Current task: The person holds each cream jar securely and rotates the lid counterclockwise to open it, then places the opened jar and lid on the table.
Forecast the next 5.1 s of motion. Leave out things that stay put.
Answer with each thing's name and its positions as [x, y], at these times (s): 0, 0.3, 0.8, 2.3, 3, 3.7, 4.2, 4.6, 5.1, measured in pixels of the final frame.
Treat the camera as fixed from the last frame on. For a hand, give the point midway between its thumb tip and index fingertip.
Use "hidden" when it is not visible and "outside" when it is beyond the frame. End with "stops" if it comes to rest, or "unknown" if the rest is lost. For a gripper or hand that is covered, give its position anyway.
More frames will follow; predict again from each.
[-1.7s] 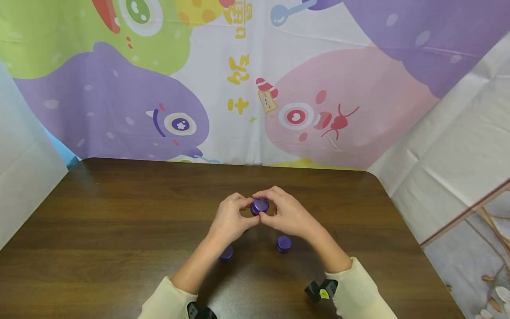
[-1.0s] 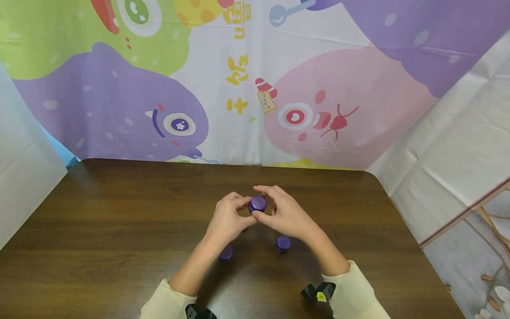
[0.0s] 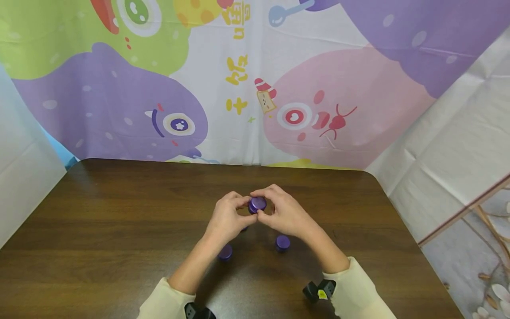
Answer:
small purple cream jar: [256, 207] [255, 206] [255, 207] [254, 208] [255, 206] [260, 212] [263, 215] stops
purple jar lid: [258, 203] [257, 202] [258, 203] [262, 205] [270, 206] [277, 209] [279, 212] [280, 214] [278, 218]
left hand: [254, 207] [252, 206] [254, 207] [255, 208] [254, 208] [258, 212] [260, 217] stops
right hand: [252, 203] [251, 200] [251, 202] [257, 204] [265, 205] [274, 208] [274, 210] [275, 212] [275, 215]

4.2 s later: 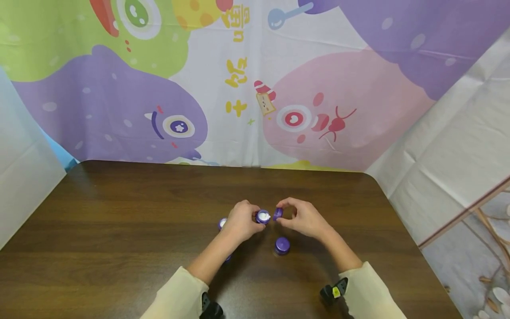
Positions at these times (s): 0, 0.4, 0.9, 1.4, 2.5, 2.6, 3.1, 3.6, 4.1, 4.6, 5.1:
small purple cream jar with lid: [282, 245] [282, 245] [282, 245] [282, 245] [282, 245] [282, 245] [282, 245] [282, 245] [280, 243] [273, 228] [267, 227]
left hand: [260, 218] [260, 220] [260, 222] [262, 221] [264, 225] [265, 230] [271, 241] [274, 244] [275, 244] [269, 228] [263, 228]
right hand: [274, 212] [275, 214] [275, 216] [277, 217] [281, 228] [281, 231] [281, 239] [279, 241] [279, 240] [270, 225] [262, 226]

